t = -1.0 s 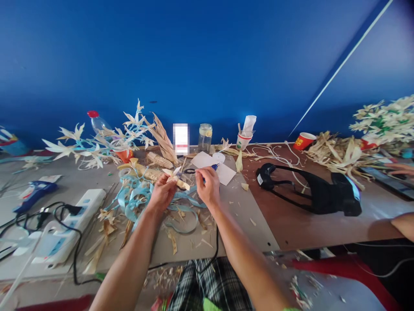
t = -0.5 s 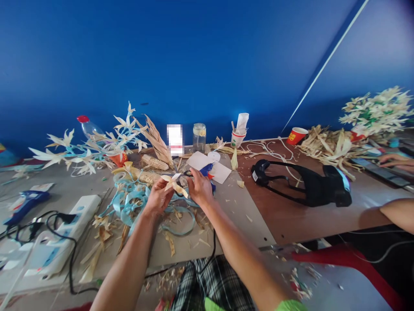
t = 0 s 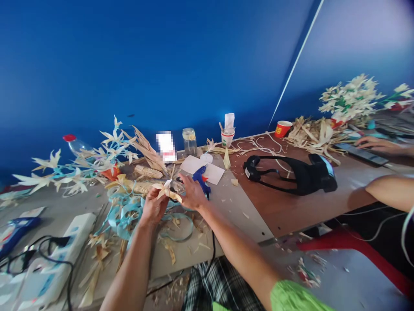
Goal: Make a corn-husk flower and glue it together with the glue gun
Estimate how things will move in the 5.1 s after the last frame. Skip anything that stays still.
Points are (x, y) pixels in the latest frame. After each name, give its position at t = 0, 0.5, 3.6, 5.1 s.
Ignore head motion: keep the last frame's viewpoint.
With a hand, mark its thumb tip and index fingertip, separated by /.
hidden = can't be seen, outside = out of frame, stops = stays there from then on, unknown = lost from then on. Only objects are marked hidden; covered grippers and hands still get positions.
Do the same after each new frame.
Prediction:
small corn-husk flower: (164, 188) (161, 187) (163, 187) (151, 183)
black-handled scissors: (177, 180) (177, 180) hidden (170, 193)
left hand: (168, 191)/(164, 191) (165, 191)/(161, 189) (165, 192)/(161, 190) (152, 186)/(148, 188)
right hand: (174, 193)/(178, 174) (194, 176)/(195, 166) (169, 187)/(170, 185) (163, 198)/(165, 196)

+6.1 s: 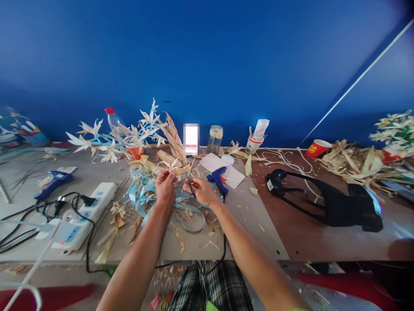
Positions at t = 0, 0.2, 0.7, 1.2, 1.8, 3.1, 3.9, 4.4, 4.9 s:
small corn-husk flower: (174, 168) (174, 168) (173, 167) (175, 168) (180, 168) (190, 173) (188, 172) (192, 172) (192, 175)
black-handled scissors: (190, 185) (190, 185) (192, 185) (202, 177) (204, 195) stops
left hand: (176, 172)/(171, 172) (175, 172)/(170, 172) (175, 172)/(170, 172) (179, 173)/(174, 173) (184, 175)/(179, 175) (196, 181)/(196, 181) (190, 178)/(191, 180) (193, 180)/(191, 172) (196, 183)/(195, 177)
right hand: (183, 186)/(185, 187) (182, 186)/(185, 188) (182, 186)/(185, 190) (195, 184)/(200, 178) (205, 177)/(200, 177) (202, 170)/(202, 175) (200, 173)/(201, 172) stops

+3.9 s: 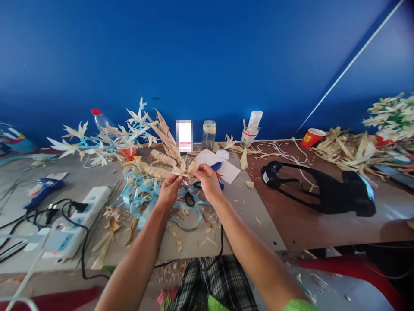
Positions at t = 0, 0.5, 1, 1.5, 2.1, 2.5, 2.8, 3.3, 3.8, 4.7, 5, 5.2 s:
small corn-husk flower: (181, 171) (185, 170) (185, 173) (185, 175) (183, 174) (182, 174) (183, 172) (185, 171) (182, 170) (171, 167) stops
left hand: (183, 177)/(184, 178) (186, 178)/(184, 171) (189, 181)/(188, 175) (188, 182)/(187, 174) (186, 180)/(185, 175) (186, 178)/(186, 176) (185, 178)/(182, 177) (186, 178)/(183, 177) (183, 175)/(179, 175) (175, 171)/(173, 175) (172, 170)/(169, 174) (175, 172)/(172, 175)

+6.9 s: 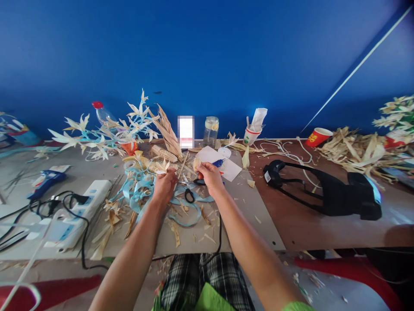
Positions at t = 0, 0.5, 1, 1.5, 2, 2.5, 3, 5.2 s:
small corn-husk flower: (164, 169) (167, 171) (168, 169) (170, 171) (169, 170) (170, 171) (173, 172) (164, 169)
corn-husk strip: (197, 164) (193, 166) (193, 167) (188, 171) (189, 169) (190, 168) (185, 171) (172, 166)
left hand: (176, 167)/(173, 175) (179, 168)/(179, 171) (179, 168)/(179, 172) (180, 169)/(182, 174) (178, 167)/(178, 176) (180, 169)/(181, 177) (184, 173)/(183, 176) (173, 168)/(168, 172)
right hand: (197, 165)/(198, 170) (193, 168)/(194, 173) (194, 169)/(194, 174) (189, 173)/(190, 177) (190, 171)/(191, 176) (191, 170)/(192, 174) (187, 173)/(189, 179) unknown

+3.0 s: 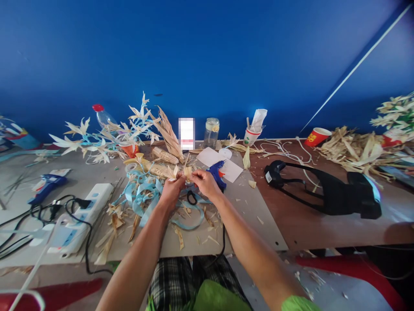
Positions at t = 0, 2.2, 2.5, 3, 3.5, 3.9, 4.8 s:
small corn-husk flower: (175, 175) (166, 172) (166, 171) (167, 172) (166, 172) (170, 172) (176, 173)
black-handled scissors: (191, 195) hidden (186, 184) (183, 183) (183, 184) (190, 181) (205, 165)
corn-husk strip: (188, 173) (174, 168) (172, 168) (173, 168) (172, 168) (177, 168) (188, 172)
left hand: (186, 175)/(185, 178) (175, 170)/(170, 174) (173, 170)/(169, 174) (175, 170)/(171, 174) (174, 170)/(170, 174) (179, 171)/(174, 173) (185, 173)/(185, 175)

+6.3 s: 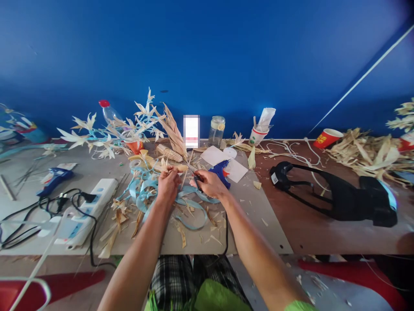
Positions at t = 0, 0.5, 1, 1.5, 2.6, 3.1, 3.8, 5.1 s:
black-handled scissors: (196, 175) (196, 177) (195, 179) (196, 181) (202, 183) (205, 185) (206, 186) (208, 190)
corn-husk strip: (181, 168) (181, 169) (181, 169) (180, 170) (179, 169) (180, 171) (182, 173) (185, 179)
left hand: (179, 167)/(174, 169) (180, 168)/(175, 169) (180, 168)/(175, 169) (180, 167)/(175, 168) (177, 167)/(174, 170) (179, 169)/(176, 171) (182, 171)/(179, 172) (182, 175)/(176, 178)
right hand: (193, 182)/(192, 178) (192, 185)/(192, 184) (191, 186)/(192, 186) (192, 188)/(192, 186) (195, 187)/(196, 188) (197, 189)/(197, 190) (197, 191)/(198, 193) (205, 198)/(202, 195)

